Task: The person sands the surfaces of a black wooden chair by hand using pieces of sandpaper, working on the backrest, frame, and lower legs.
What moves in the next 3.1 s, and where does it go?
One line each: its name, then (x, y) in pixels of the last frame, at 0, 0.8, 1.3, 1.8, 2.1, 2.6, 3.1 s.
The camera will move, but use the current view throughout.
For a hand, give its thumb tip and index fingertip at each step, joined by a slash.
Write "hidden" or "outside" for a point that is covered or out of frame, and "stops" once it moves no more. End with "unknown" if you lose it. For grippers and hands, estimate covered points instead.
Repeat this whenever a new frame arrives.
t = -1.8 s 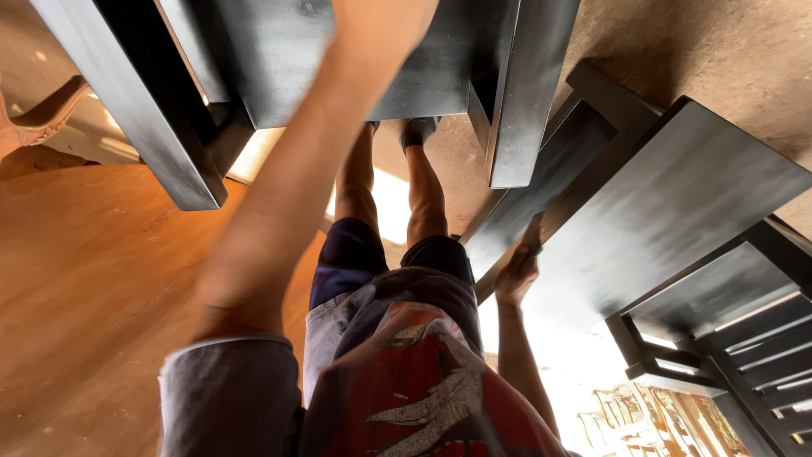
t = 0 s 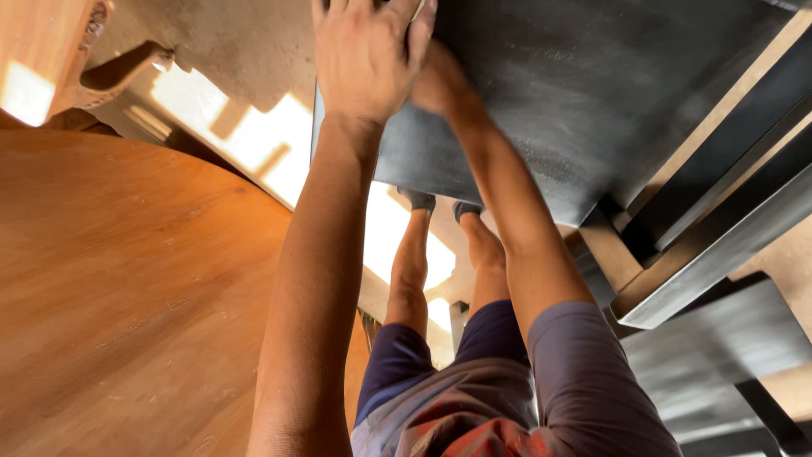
yellow-backed dark sandpaper: (416, 10) outside outside outside outside outside outside
gray sandpaper piece: hidden hidden (653, 19) (644, 7) (640, 0) (640, 40) (688, 18)
left hand: (424, 6)/outside (426, 16)/outside (436, 12)/outside (429, 8)/outside outside outside outside
right hand: (409, 57)/(415, 24) (424, 58)/(394, 41) (604, 17)/outside unknown

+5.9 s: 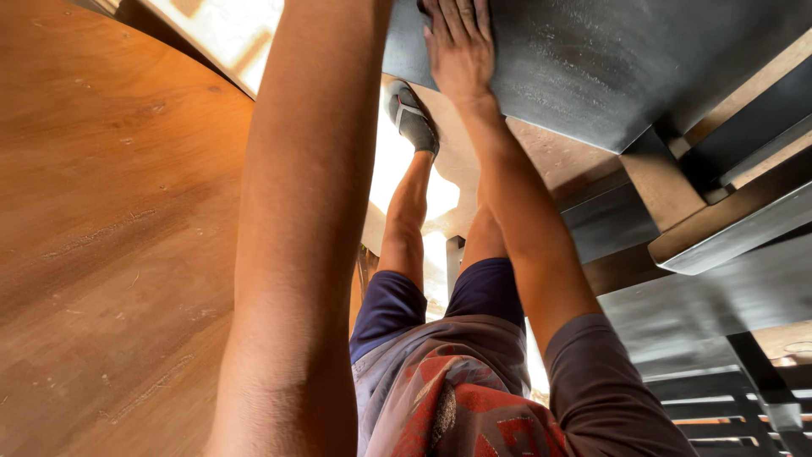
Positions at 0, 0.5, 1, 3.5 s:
gray sandpaper piece: (434, 10) (597, 113) (616, 117) hidden
right hand: (427, 31)/(425, 0) (542, 108)/(566, 88) (569, 114)/(596, 98) outside

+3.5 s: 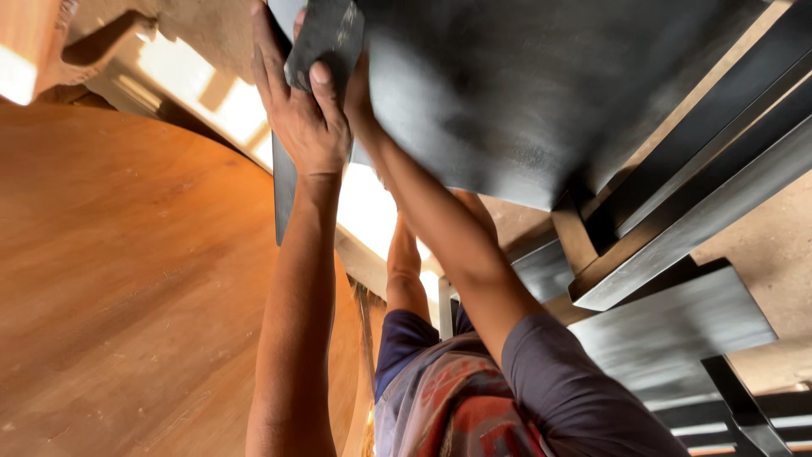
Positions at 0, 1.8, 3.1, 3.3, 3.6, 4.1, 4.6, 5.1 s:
yellow-backed dark sandpaper: (326, 42) hidden (264, 220) (262, 220) (269, 243) (217, 177) outside outside
gray sandpaper piece: hidden (328, 226) (361, 160) (331, 201) (371, 233) (333, 217) (340, 170) outside
right hand: (315, 75)/(322, 45) (329, 252)/(336, 222) (358, 173)/(359, 152) (334, 224)/(333, 208) (369, 256)/(366, 231) (325, 239)/(337, 205) (328, 184)/(338, 143) outside

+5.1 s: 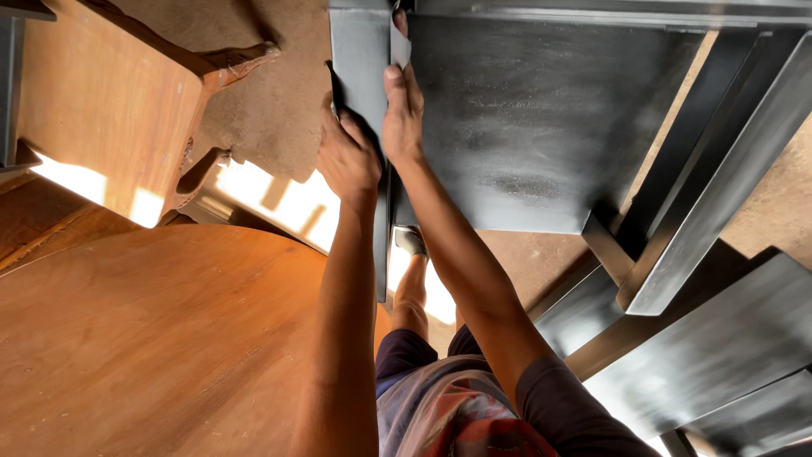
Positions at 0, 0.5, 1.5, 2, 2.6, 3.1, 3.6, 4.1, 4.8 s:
gray sandpaper piece: (400, 44) (403, 36) (411, 11) (391, 95) (324, 2) (349, 13) outside outside outside
right hand: (395, 71)/(385, 57) (415, 22)/(412, 9) (382, 8)/(366, 8) (387, 118)/(387, 70) outside (383, 39)/(326, 10) outside outside outside

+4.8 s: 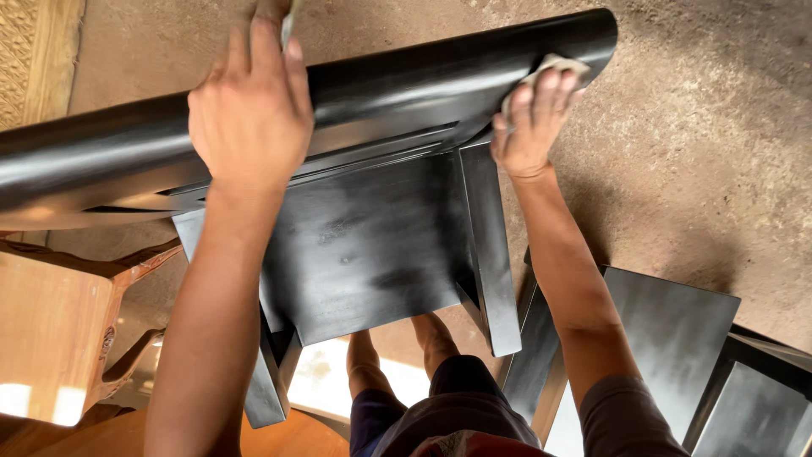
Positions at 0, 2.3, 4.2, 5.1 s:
yellow-backed dark sandpaper: (288, 25) hidden (46, 280) (241, 221)
gray sandpaper piece: (548, 76) hidden (329, 185) (242, 183)
left hand: (295, 49)/(274, 7) (543, 453)/(568, 441) (90, 247)/(60, 222) (244, 249)/(240, 215)

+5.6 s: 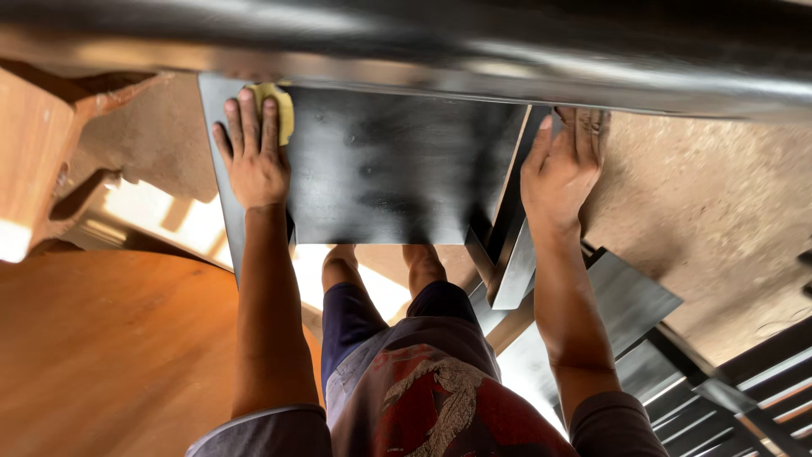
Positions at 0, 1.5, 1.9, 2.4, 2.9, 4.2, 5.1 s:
gray sandpaper piece: (577, 124) (349, 123) (322, 89) (367, 95) (442, 112) (429, 132) (397, 96)
right hand: (546, 115)/(554, 105) (341, 139)/(336, 115) (312, 106)/(319, 75) (358, 108)/(362, 85) (426, 134)/(437, 104) (423, 141)/(431, 128) (390, 101)/(392, 83)

